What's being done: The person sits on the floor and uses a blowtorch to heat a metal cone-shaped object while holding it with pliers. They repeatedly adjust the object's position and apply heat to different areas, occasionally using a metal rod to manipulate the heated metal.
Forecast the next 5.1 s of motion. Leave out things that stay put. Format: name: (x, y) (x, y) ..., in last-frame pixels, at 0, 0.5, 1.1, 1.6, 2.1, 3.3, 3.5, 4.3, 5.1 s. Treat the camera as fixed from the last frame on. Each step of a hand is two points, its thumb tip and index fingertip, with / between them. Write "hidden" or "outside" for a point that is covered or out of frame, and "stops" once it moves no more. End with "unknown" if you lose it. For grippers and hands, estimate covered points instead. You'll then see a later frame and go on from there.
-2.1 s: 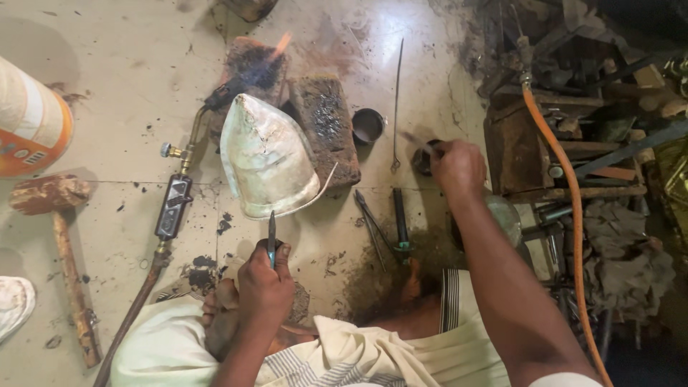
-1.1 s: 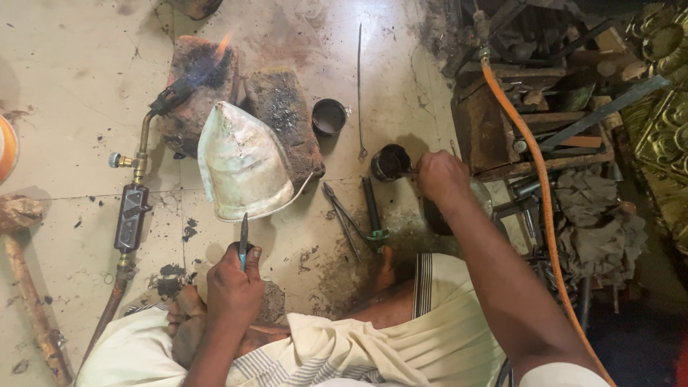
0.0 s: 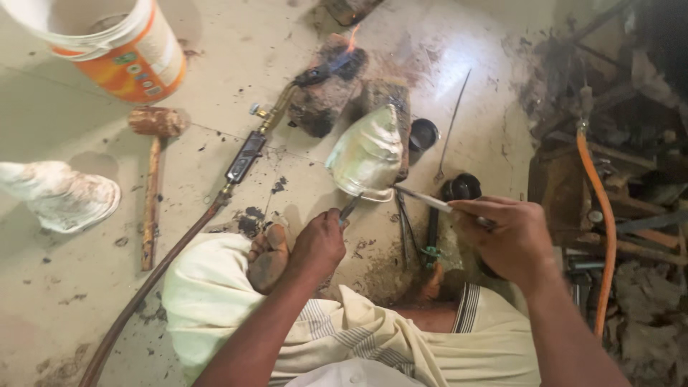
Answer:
steel tweezers: (439, 204) (317, 209) (302, 211) (311, 215) (316, 216) (320, 218) (318, 219) (313, 222) (307, 223)
right hand: (457, 217)/(455, 201) (411, 204)/(404, 196) (413, 204)/(402, 195) (414, 205)/(407, 197) (419, 205)/(410, 198) (419, 208)/(413, 198) (416, 209)/(410, 197) (413, 210)/(406, 200) (413, 211)/(402, 201)

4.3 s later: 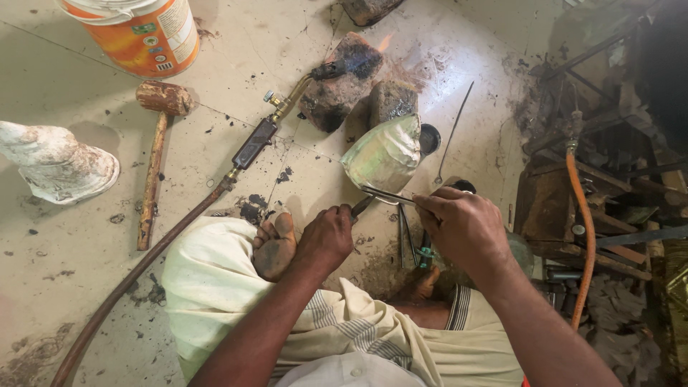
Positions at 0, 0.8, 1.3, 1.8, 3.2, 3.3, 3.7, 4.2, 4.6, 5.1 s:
silver metal cone: (383, 156) (384, 158) (384, 156) (376, 154) (363, 145) (361, 145) (361, 143) (389, 135) (396, 143) (389, 147)
blue-handled pliers: (358, 210) (358, 211) (358, 210) (349, 208) (336, 202) (334, 201) (337, 200) (365, 189) (373, 195) (360, 200)
steel tweezers: (399, 199) (397, 199) (399, 198) (501, 219) (396, 250) (392, 245) (407, 265) stops
long dark metal tongs: (404, 233) (404, 233) (404, 233) (404, 233) (404, 233) (404, 233) (405, 222) (402, 234) (428, 239) (430, 229)
left hand: (347, 216)/(346, 221) (347, 218)/(346, 221) (348, 220)/(346, 219) (347, 219)/(342, 216) (343, 211)/(333, 213) (340, 209)/(330, 212) (342, 209)/(333, 213) (368, 202)/(359, 205) (377, 206)/(369, 212) (368, 211)/(364, 223)
right hand: (423, 210)/(416, 201) (424, 211)/(413, 201) (428, 208)/(418, 200) (497, 233)/(503, 224) (382, 259)/(373, 241) (382, 251)/(380, 234) (393, 243)/(405, 221) (388, 250)/(385, 246) (414, 262)/(413, 245) (424, 249)/(418, 233)

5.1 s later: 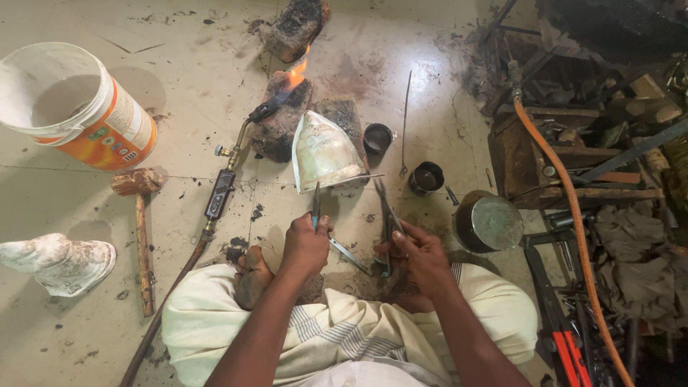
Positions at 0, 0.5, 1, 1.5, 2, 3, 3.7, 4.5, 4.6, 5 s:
silver metal cone: (326, 154) (326, 157) (333, 156) (335, 156) (338, 158) (343, 139) (353, 142) (375, 140) (370, 141) (352, 149)
blue-handled pliers: (316, 210) (322, 214) (335, 212) (339, 214) (340, 216) (331, 202) (277, 204) (278, 220) stops
long dark metal tongs: (388, 215) (364, 223) (357, 219) (355, 220) (355, 221) (358, 203) (362, 200) (376, 203) (373, 202) (364, 204)
left hand: (326, 217)/(328, 229) (331, 220)/(331, 230) (342, 222)/(338, 227) (347, 227)/(341, 230) (345, 224)/(339, 228) (342, 211)/(332, 205) (293, 223)/(268, 206) (288, 201)/(267, 184) (265, 174)/(236, 147) (245, 173)/(200, 135)
right hand: (397, 236)/(390, 222) (368, 248)/(369, 227) (360, 244)/(363, 221) (360, 249)/(365, 219) (350, 242)/(350, 245) (358, 220)/(358, 231) (362, 215)/(363, 225) (371, 220)/(371, 223) (370, 221)/(370, 225) (365, 224)/(365, 224)

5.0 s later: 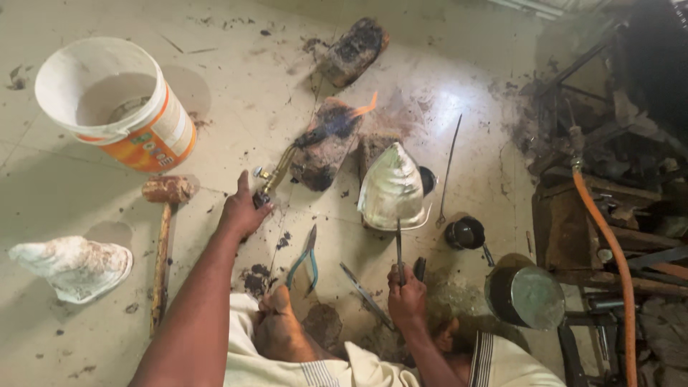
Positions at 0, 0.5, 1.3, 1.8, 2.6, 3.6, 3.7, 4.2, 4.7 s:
gas blowtorch: (263, 196) (250, 217) (289, 262) (294, 279) (294, 274) (278, 215) stops
left hand: (282, 200)/(243, 154) (271, 230)/(252, 161) (295, 261)/(279, 259) (302, 277)/(282, 279) (302, 269)/(283, 271) (293, 162)/(281, 182) (291, 162)/(280, 180) (286, 162)/(277, 182) (279, 186)/(284, 170)
right hand: (394, 271)/(394, 271) (390, 262)/(387, 269) (388, 261)/(386, 265) (388, 263)/(386, 264) (388, 258)/(385, 267) (389, 265)/(387, 271) stops

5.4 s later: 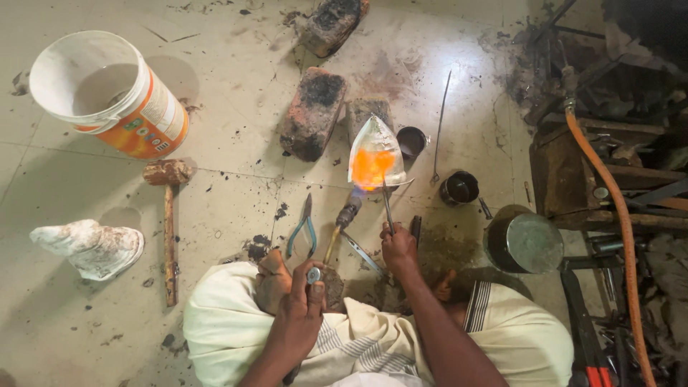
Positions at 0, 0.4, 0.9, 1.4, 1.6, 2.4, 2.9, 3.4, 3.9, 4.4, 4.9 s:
left hand: (322, 283)/(321, 268) (324, 282)/(319, 262) (324, 281)/(324, 264) (326, 280)/(325, 262) (326, 280)/(325, 263) (328, 281)/(314, 249) (329, 279)/(320, 258) (330, 281)/(322, 263) (333, 281)/(316, 250) (332, 281)/(317, 253) (330, 281)/(322, 263)

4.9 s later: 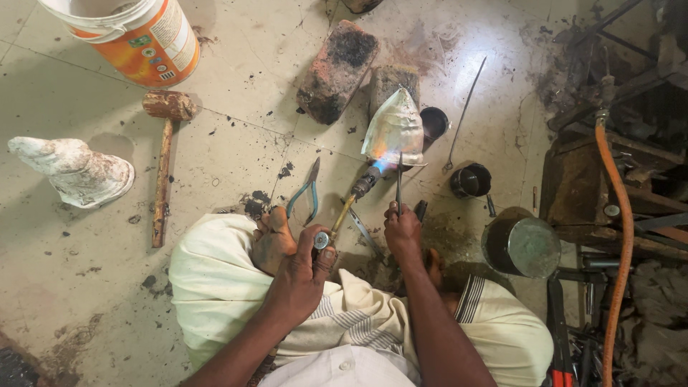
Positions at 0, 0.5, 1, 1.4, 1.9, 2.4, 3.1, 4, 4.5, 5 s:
left hand: (331, 250)/(324, 230) (335, 250)/(321, 216) (331, 250)/(321, 219) (331, 249)/(325, 230) (331, 249)/(322, 222) stops

